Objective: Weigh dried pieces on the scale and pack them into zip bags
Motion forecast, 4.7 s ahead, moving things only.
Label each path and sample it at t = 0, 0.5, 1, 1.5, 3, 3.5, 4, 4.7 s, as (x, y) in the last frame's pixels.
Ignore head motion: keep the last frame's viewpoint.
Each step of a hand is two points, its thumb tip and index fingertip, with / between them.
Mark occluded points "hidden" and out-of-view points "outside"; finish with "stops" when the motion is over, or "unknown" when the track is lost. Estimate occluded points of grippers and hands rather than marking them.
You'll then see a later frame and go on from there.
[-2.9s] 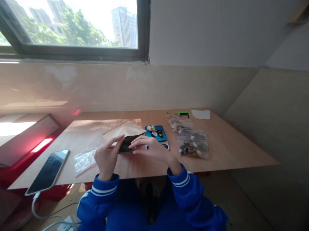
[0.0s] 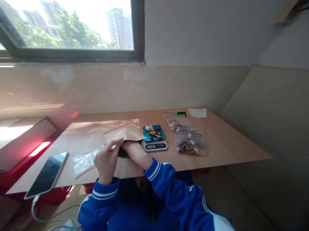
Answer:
clear zip bag with red seal: (86, 163) (86, 163) (86, 163) (86, 163) (86, 163) (86, 163) (91, 159) (135, 151)
left hand: (120, 142)/(119, 139) (119, 138)/(118, 135) (121, 131)/(119, 130) (118, 133)/(117, 131) (123, 143)/(122, 139) (117, 148)/(118, 145) (96, 162)/(96, 164) (122, 146)/(120, 143)

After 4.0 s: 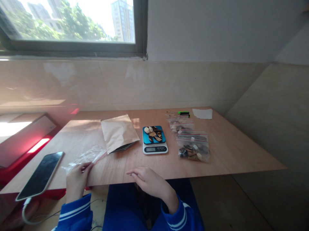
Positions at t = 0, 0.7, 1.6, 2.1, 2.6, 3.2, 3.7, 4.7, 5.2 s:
clear zip bag with red seal: (87, 160) (131, 157) (136, 148) (139, 143) (145, 139) (135, 143) (137, 145) (134, 147) (135, 148)
handful of brown dried slices: (155, 137) (155, 137) (155, 136) (158, 125) (153, 137) (135, 146) (137, 149) (135, 150) (135, 150)
left hand: (92, 164)/(92, 165) (118, 151)/(116, 147) (130, 147)/(129, 149) (134, 141)/(133, 144) (140, 136)/(139, 139) (130, 139)/(129, 143) (132, 142)/(131, 146) (129, 145)/(128, 148) (130, 145)/(128, 149)
right hand: (134, 174)/(125, 175) (144, 160)/(143, 156) (157, 137)/(153, 134) (159, 127)/(157, 124) (151, 140)/(148, 137) (160, 136)/(156, 129) (160, 133)/(156, 135) (151, 139)/(151, 133) (158, 133)/(155, 132)

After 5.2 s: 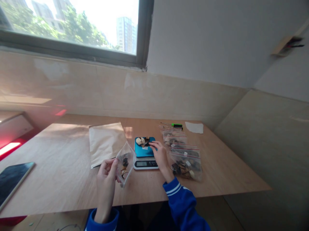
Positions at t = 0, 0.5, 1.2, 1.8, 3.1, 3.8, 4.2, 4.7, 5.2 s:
clear zip bag with red seal: (125, 164) (126, 164) (125, 165) (127, 169) (125, 164) (128, 164) (144, 172) (142, 185) (144, 186)
handful of brown dried slices: (125, 166) (126, 167) (124, 169) (125, 168) (125, 166) (129, 166) (144, 177) (141, 191) (142, 193)
handful of pale and dark dried slices: (141, 141) (141, 141) (144, 140) (129, 152) (127, 162) (130, 164) (144, 174) (142, 189) (145, 188)
left hand: (119, 160)/(117, 164) (120, 159)/(118, 163) (118, 161)/(116, 165) (121, 158)/(118, 162) (117, 159)/(114, 164) (123, 167)/(121, 167) (130, 173)/(127, 166) (121, 172)/(123, 178) (122, 173)/(124, 179)
right hand: (151, 146)/(147, 144) (136, 150)/(129, 149) (142, 142)/(142, 137) (125, 162)/(125, 148) (145, 145)/(144, 145) (132, 179)/(136, 156) (164, 165)/(153, 164) (168, 165)/(159, 170) (170, 164)/(164, 166)

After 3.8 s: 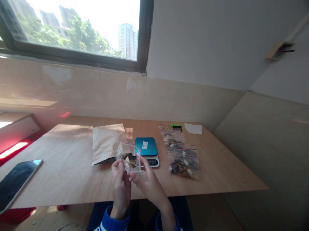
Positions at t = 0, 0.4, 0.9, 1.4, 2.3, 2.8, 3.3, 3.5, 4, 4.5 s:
clear zip bag with red seal: (129, 160) (143, 168) (141, 179) (143, 180) (140, 189) (138, 176) (140, 177) (136, 177) (131, 179) (136, 181)
handful of brown dried slices: (129, 162) (143, 172) (140, 185) (141, 186) (138, 194) (137, 179) (140, 180) (136, 181) (132, 183) (136, 185)
handful of pale and dark dried slices: (130, 160) (144, 169) (142, 182) (144, 182) (145, 193) hidden hidden hidden hidden hidden
left hand: (124, 162)/(122, 163) (130, 167)/(128, 162) (122, 167)/(123, 173) (123, 168)/(125, 174) (135, 175)/(136, 177) (134, 165)/(134, 165) (138, 170)/(140, 165) (135, 171)/(134, 167) (129, 173)/(128, 176) (132, 169)/(131, 167)
right hand: (132, 174)/(136, 154) (161, 161)/(152, 161) (165, 161)/(157, 166) (167, 160)/(162, 163) (141, 178)/(142, 178) (138, 164)/(136, 167) (147, 166)/(143, 171) (139, 166)/(138, 164) (134, 165)/(131, 167) (138, 166)/(136, 171)

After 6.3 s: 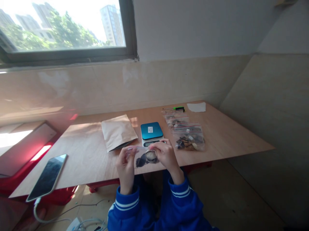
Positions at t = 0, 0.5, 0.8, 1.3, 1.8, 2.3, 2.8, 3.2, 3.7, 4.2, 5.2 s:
clear zip bag with red seal: (145, 157) (139, 158) (140, 157) (157, 154) (192, 145) (190, 142) (189, 140) (189, 140) (188, 142) (147, 155) (138, 156)
handful of brown dried slices: (145, 159) (140, 159) (140, 159) (161, 156) (190, 148) hidden hidden hidden hidden hidden hidden
handful of pale and dark dried slices: (151, 156) (143, 156) (143, 157) (162, 153) (195, 147) hidden hidden hidden hidden hidden hidden
left hand: (135, 149)/(135, 149) (123, 150)/(125, 153) (121, 151)/(123, 154) (138, 150)/(141, 151) (126, 149)/(131, 151) (111, 153)/(115, 155) (112, 153)/(115, 155) (114, 152)/(118, 154) (117, 151)/(120, 153) (138, 149)/(145, 158) (139, 149)/(139, 156)
right hand: (152, 145)/(148, 150) (152, 146)/(149, 149) (155, 145)/(152, 148) (172, 138)/(171, 144) (209, 131)/(208, 135) (185, 141)/(192, 136) (183, 139)/(189, 134) (183, 140)/(189, 135) (185, 140)/(185, 139) (147, 148)/(143, 158) (138, 151)/(138, 156)

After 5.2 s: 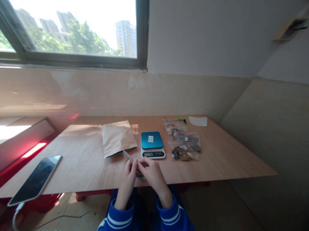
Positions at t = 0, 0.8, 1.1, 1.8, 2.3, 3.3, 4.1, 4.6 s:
kraft paper pouch: (118, 139) (118, 139) (118, 139) (118, 139) (118, 139) (119, 134) (122, 133) (124, 132)
clear zip bag with red seal: (136, 166) (138, 166) (139, 165) (151, 160) (148, 156) (145, 166) (145, 166) (143, 165)
handful of brown dried slices: hidden hidden hidden (150, 164) (148, 161) (142, 166) (143, 166) (148, 161)
left hand: (138, 159)/(137, 166) (140, 160)/(141, 167) (140, 162)/(142, 169) (145, 166)/(146, 178) (137, 162)/(140, 166) (118, 148)/(120, 143) unknown
right hand: (137, 161)/(136, 166) (140, 162)/(143, 166) (141, 162)/(144, 165) (159, 146)/(160, 147) (154, 147)/(148, 148) (144, 171)/(144, 160) (146, 169)/(143, 164) (144, 163)/(142, 160)

